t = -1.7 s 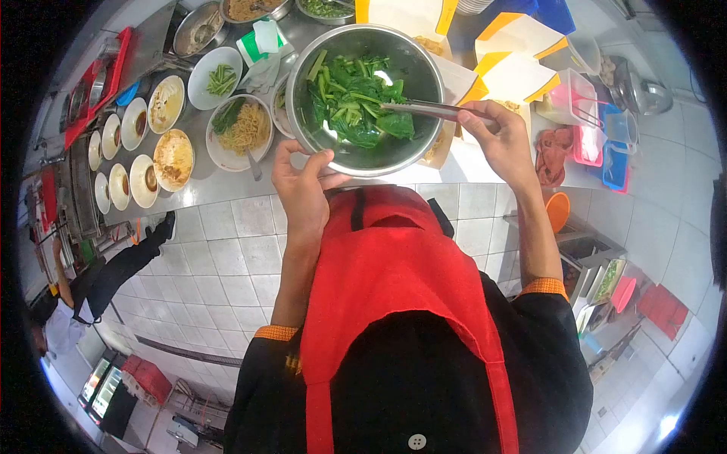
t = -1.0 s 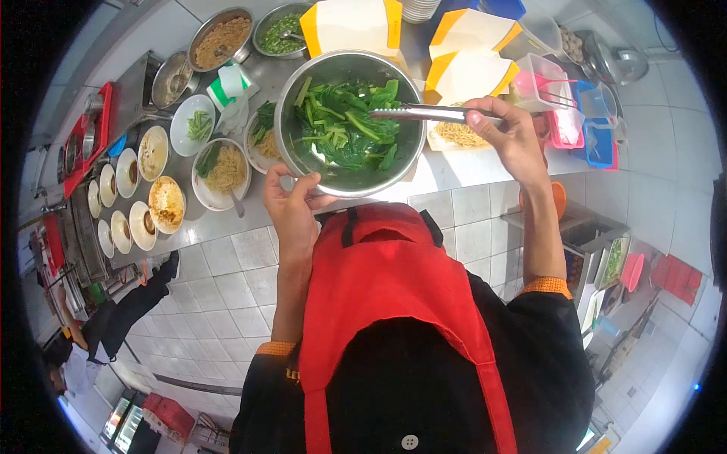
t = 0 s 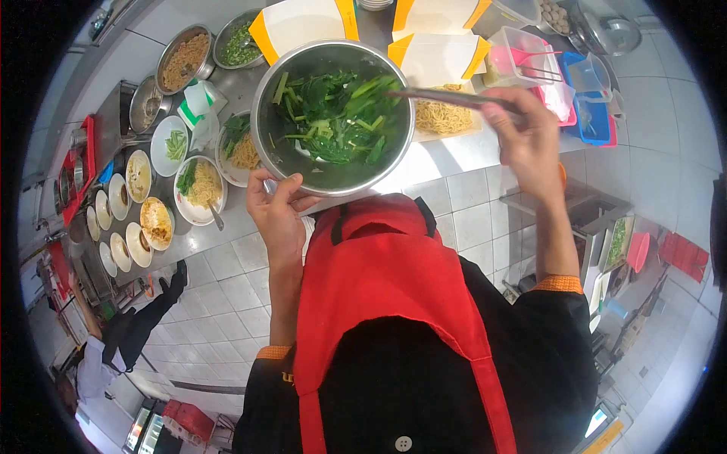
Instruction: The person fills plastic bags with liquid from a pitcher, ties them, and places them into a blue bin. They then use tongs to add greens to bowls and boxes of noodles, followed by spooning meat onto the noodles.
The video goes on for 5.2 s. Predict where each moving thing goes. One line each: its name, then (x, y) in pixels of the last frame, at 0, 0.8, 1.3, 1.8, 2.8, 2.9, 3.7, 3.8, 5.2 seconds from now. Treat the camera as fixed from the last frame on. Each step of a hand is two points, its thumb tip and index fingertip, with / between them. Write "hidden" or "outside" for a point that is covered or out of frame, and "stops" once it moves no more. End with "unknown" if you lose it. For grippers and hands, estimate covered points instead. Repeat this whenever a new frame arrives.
steel bowl of leafy greens: (333, 118) (315, 145) (305, 139) (283, 124) (267, 111) (265, 111) (267, 114) (271, 112) (213, 104)
metal tongs: (454, 99) (479, 88) (482, 89) (457, 105) (481, 146) (490, 137) (371, 106) (340, 104) (326, 46)
left hand: (293, 172)/(282, 167) (288, 203)/(271, 203) (276, 195)/(260, 195) (248, 178)/(233, 176) (227, 162)/(213, 157) (225, 162)/(213, 157) (233, 168)/(221, 164) (236, 165)/(225, 161) (185, 150)/(177, 151)
right hand: (484, 108)/(488, 95) (495, 89)/(500, 80) (497, 89)/(502, 82) (465, 107)/(469, 96) (496, 152)/(505, 151) (504, 147)/(514, 146) (401, 129)/(414, 107) (360, 122)/(371, 95) (337, 37)/(343, 31)

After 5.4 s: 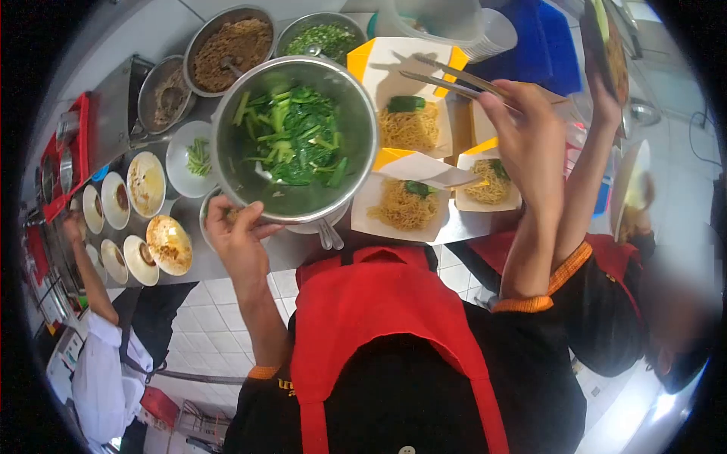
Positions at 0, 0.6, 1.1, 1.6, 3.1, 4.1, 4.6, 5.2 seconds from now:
steel bowl of leafy greens: (294, 140) (312, 134) (256, 148) (215, 164) (319, 173) (276, 219) (290, 230) (290, 232)
metal tongs: (457, 82) (402, 119) (447, 110) (427, 95) (411, 209) (454, 211) (417, 207) (459, 208)
left hand: (253, 199)/(240, 196) (271, 194)/(259, 188) (227, 208)/(212, 208) (196, 233)/(182, 235) (272, 241)/(260, 237) (256, 276)/(238, 277) (272, 289)/(253, 289) (273, 291)/(256, 291)
right hand: (486, 94)/(498, 84) (430, 136)/(440, 124) (463, 119)/(469, 119) (446, 104)/(455, 91) (440, 222)/(466, 217) (467, 215)/(475, 205) (434, 209)/(434, 196) (476, 211)/(483, 206)

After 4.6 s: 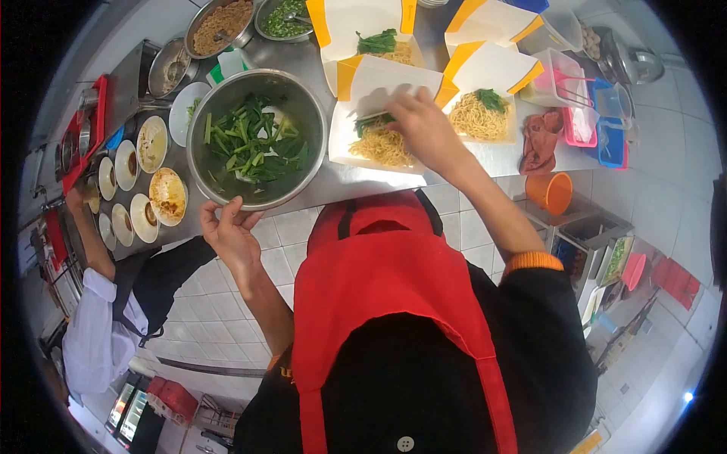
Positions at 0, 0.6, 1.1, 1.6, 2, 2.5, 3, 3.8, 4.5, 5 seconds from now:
steel bowl of leafy greens: (257, 140) (257, 143) (281, 124) (302, 116) (306, 110) (267, 128) (288, 122) (363, 100) (329, 95) (206, 72)
metal tongs: (379, 116) (423, 113) (416, 110) (355, 136) (340, 145) (435, 122) (445, 124) (423, 135) (533, 107) (257, 71)
left hand: (235, 195)/(220, 198) (237, 199)/(222, 201) (258, 180)/(247, 178) (279, 171)/(266, 170) (279, 165)/(265, 165) (249, 181)/(234, 184) (256, 179)/(238, 178) (308, 160)/(291, 154) (274, 156)/(256, 154) (186, 147)/(178, 142)
right hand: (398, 118)/(395, 103) (442, 114)/(449, 110) (457, 125)/(463, 106) (388, 140)/(398, 129) (356, 162)/(359, 142) (453, 129)/(461, 118) (455, 133)/(458, 122) (434, 148)/(443, 136) (546, 120)/(551, 111) (334, 44)/outside

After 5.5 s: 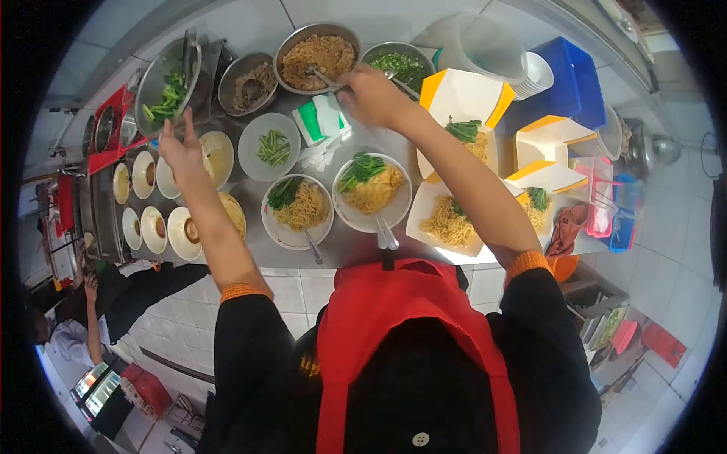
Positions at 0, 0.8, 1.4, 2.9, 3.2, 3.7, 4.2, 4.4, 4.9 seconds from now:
steel bowl of minced meat: (318, 59) (317, 59) (322, 55) (227, 260) (240, 260) (252, 258) (233, 286) (236, 283) (298, 238)
metal serving spoon: (323, 77) (306, 69) (337, 39) (300, 190) (258, 219) (280, 218) (291, 185) (298, 199) (311, 228)
left hand: (169, 117)/(173, 114) (294, 77)/(289, 79) (295, 63)/(294, 69) (228, 290)/(226, 297) (237, 288)/(240, 299) (250, 284)/(249, 294) (236, 310)/(243, 322) (237, 309)/(244, 321) (279, 269)/(281, 278)
right hand: (344, 93)/(342, 81) (316, 63)/(312, 60) (347, 44)/(350, 40) (314, 196)/(308, 196) (270, 235)/(265, 235) (282, 230)/(281, 230) (309, 205)/(302, 206) (308, 205)/(301, 207) (329, 243)/(323, 243)

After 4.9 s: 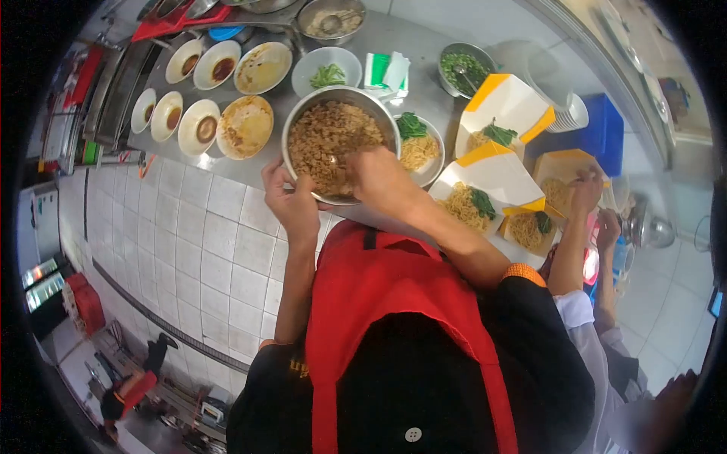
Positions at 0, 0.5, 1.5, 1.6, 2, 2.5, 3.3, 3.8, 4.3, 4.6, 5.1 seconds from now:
steel bowl of minced meat: (340, 145) (355, 139) (356, 139) (340, 137) (340, 140) (435, 200) (429, 220) (467, 233) (440, 218) (441, 219) (461, 229)
metal serving spoon: (338, 160) (431, 150) (414, 150) (421, 148) (414, 137) (443, 211) (494, 224) (455, 243) (493, 226) (498, 220) (518, 233)
left hand: (303, 171)/(301, 181) (322, 161)/(316, 169) (323, 160)/(317, 170) (310, 160)/(304, 170) (305, 166)/(298, 175) (397, 215)/(387, 218) (394, 238)/(386, 247) (435, 243)/(428, 251) (405, 235)/(400, 242) (408, 238)/(399, 248) (430, 238)/(423, 244)
right hand: (362, 169)/(356, 167) (443, 156)/(440, 157) (425, 157)/(422, 156) (434, 156)/(433, 157) (431, 162)/(428, 156) (456, 220)/(451, 213) (496, 241)/(497, 239) (465, 248)/(462, 243) (498, 245)/(498, 242) (499, 239)/(500, 237) (519, 255)/(518, 253)

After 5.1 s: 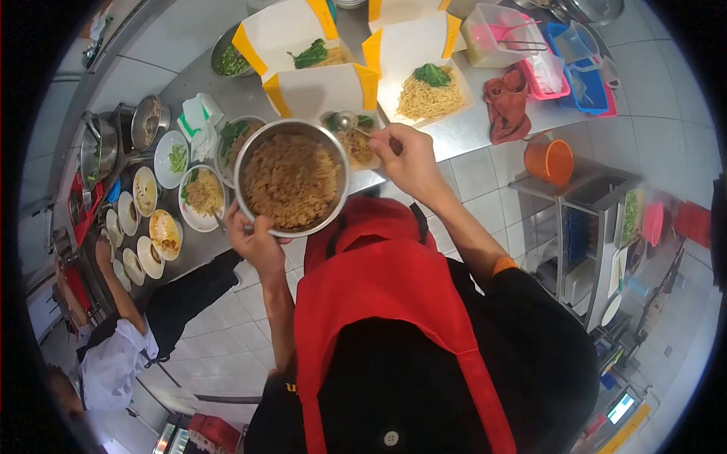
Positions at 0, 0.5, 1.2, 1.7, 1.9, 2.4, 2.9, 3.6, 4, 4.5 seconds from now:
steel bowl of minced meat: (292, 178) (357, 138) (397, 121) (427, 107) (425, 108) (410, 124) (381, 126) (169, 128) (232, 99) (266, 88)
metal serving spoon: (352, 125) (363, 153) (452, 85) (419, 127) (439, 115) (455, 89) (440, 58) (303, 38) (343, 83) (247, 93)
yellow and white takeout box of noodles: (329, 109) (329, 109) (329, 109) (329, 109) (329, 109) (329, 109) (329, 109) (329, 109) (317, 147) (305, 141)
left hand: (264, 213)/(261, 223) (315, 160)/(307, 168) (366, 144)/(360, 152) (392, 127)/(390, 133) (393, 129)/(389, 136) (380, 151)/(376, 157) (346, 171)/(340, 175) (163, 178)/(154, 179) (212, 143)/(202, 151) (242, 124)/(240, 131)
right hand: (380, 142)/(377, 140) (376, 154)/(376, 154) (468, 102)/(468, 97) (434, 125)/(427, 125) (449, 117)/(442, 116) (472, 100)/(472, 95) (469, 74)/(466, 71) (318, 50)/(318, 51) (342, 102)/(344, 99) (277, 101)/(267, 95)

